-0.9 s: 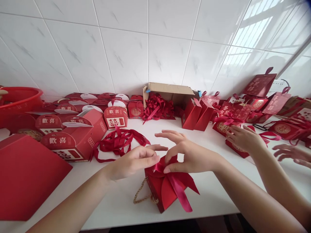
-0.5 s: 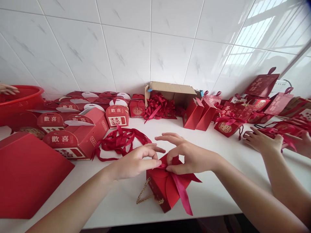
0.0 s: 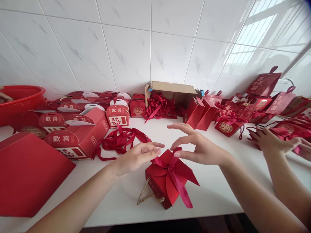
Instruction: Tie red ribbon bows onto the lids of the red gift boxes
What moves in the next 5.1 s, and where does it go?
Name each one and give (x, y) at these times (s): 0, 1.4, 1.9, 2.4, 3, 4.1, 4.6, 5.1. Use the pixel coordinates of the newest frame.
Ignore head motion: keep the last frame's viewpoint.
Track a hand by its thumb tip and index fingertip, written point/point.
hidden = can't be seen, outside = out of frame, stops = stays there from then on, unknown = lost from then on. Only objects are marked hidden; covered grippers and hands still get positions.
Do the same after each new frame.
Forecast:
red gift box with bow and gold rope handle: (168, 181) (237, 135) stops
plain red tapered box: (30, 172) (30, 172) (103, 183) (147, 191) (179, 113) (187, 112) stops
loose bunch of red ribbons: (121, 140) (121, 140) (121, 140) (121, 140) (121, 140) (127, 136) (124, 133) (126, 133)
left hand: (162, 149)/(162, 161) (146, 138)/(152, 141) unknown
right hand: (175, 157)/(171, 154) (198, 123)/(195, 124) (171, 153)/(167, 145) (178, 207)/(160, 167) (173, 131)/(180, 119) (168, 135)/(165, 132) (163, 125)/(164, 121) (160, 133)/(156, 132)

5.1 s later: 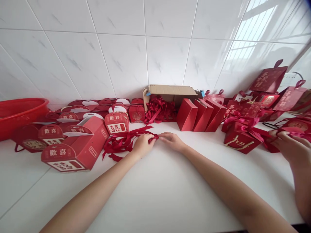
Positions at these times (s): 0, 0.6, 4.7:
red satin ribbon: (154, 137) (162, 134) (175, 143)
right hand: (160, 138)/(156, 137) (169, 129)/(166, 129) (182, 146)/(170, 144)

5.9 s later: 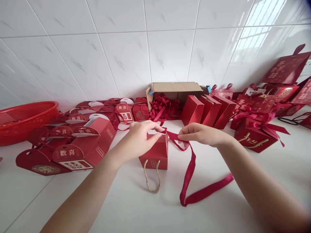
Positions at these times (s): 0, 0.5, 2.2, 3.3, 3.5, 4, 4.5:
red satin ribbon: (187, 146) (189, 147) (165, 143) (169, 150) (169, 151) (173, 154) (173, 155)
left hand: (160, 133)/(163, 132) (161, 136)/(163, 132) (138, 127)/(131, 135) (140, 140)/(127, 152) (140, 140)/(127, 153) (142, 147)/(127, 156) (137, 143)/(133, 148)
right hand: (177, 138)/(186, 147) (180, 144)/(188, 150) (155, 121)/(162, 137) (152, 140)/(163, 147) (152, 140)/(160, 148) (151, 139)/(156, 147) (154, 144)/(162, 150)

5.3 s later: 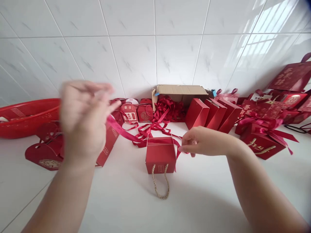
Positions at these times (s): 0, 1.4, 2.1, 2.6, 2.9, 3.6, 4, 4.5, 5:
red gift box with rounded flaps and rope handle: (161, 156) (161, 156) (161, 156) (162, 163) (162, 163) (162, 163) (162, 163) (162, 163) (163, 169)
red satin ribbon: (155, 144) (159, 144) (158, 150) (160, 155) (161, 149) (161, 148) stops
left hand: (96, 88)/(91, 80) (132, 145)/(130, 149) (142, 155)/(134, 163) (128, 160)/(124, 170) (127, 167)/(132, 165) (138, 166)/(139, 147) (129, 152)/(128, 151) (112, 139)/(115, 147) (138, 112)/(140, 107)
right hand: (180, 146)/(190, 152) (187, 144)/(194, 152) (177, 154)/(187, 161) (187, 153)/(198, 157) (187, 154)/(189, 156) (180, 176)/(174, 148) (188, 146)/(188, 145) (198, 132)/(194, 136) (178, 105)/(178, 110)

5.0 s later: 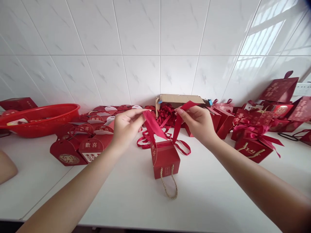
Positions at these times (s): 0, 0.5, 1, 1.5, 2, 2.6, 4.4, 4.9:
red gift box with rounded flaps and rope handle: (165, 161) (164, 161) (163, 161) (163, 160) (159, 164) stops
red satin ribbon: (163, 141) (162, 143) (163, 144) (163, 143) (161, 146) (161, 147) (161, 131) (160, 150)
left hand: (148, 114)/(149, 112) (150, 98)/(153, 102) (145, 86)/(148, 92) (148, 87)/(150, 91) (146, 95)/(149, 98) (152, 91)/(155, 100) (144, 141)/(141, 131) (112, 165)/(112, 160)
right hand: (177, 110)/(177, 114) (176, 102)/(174, 108) (180, 100)/(177, 107) (178, 97)/(175, 102) (181, 97)/(178, 101) (182, 96)/(179, 102) (194, 127)/(190, 131) (207, 159)/(207, 166)

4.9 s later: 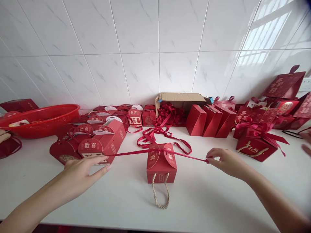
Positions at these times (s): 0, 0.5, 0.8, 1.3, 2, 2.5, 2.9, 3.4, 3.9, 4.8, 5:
red satin ribbon: (160, 150) (160, 153) (160, 153) (160, 152) (161, 154) (161, 153) (161, 155) (163, 158) (162, 157) (171, 142) (170, 140)
left hand: (111, 166)/(111, 161) (128, 169)/(126, 169) (154, 154)/(156, 150) (156, 155)/(152, 142) (155, 157)/(147, 157) (157, 156)/(148, 154) (156, 155)/(152, 153) (154, 155)/(143, 159) (156, 158)/(151, 159) (172, 156)/(168, 150) (165, 143)/(164, 140)
right hand: (208, 159)/(209, 165) (196, 151)/(193, 146) (165, 170)/(159, 147) (170, 153)/(165, 143) (174, 146)/(177, 162) (172, 156)/(180, 165) (175, 161)/(182, 169) (178, 162)/(189, 166) (179, 159)/(188, 165) (177, 138)/(176, 148) (173, 141)/(174, 147)

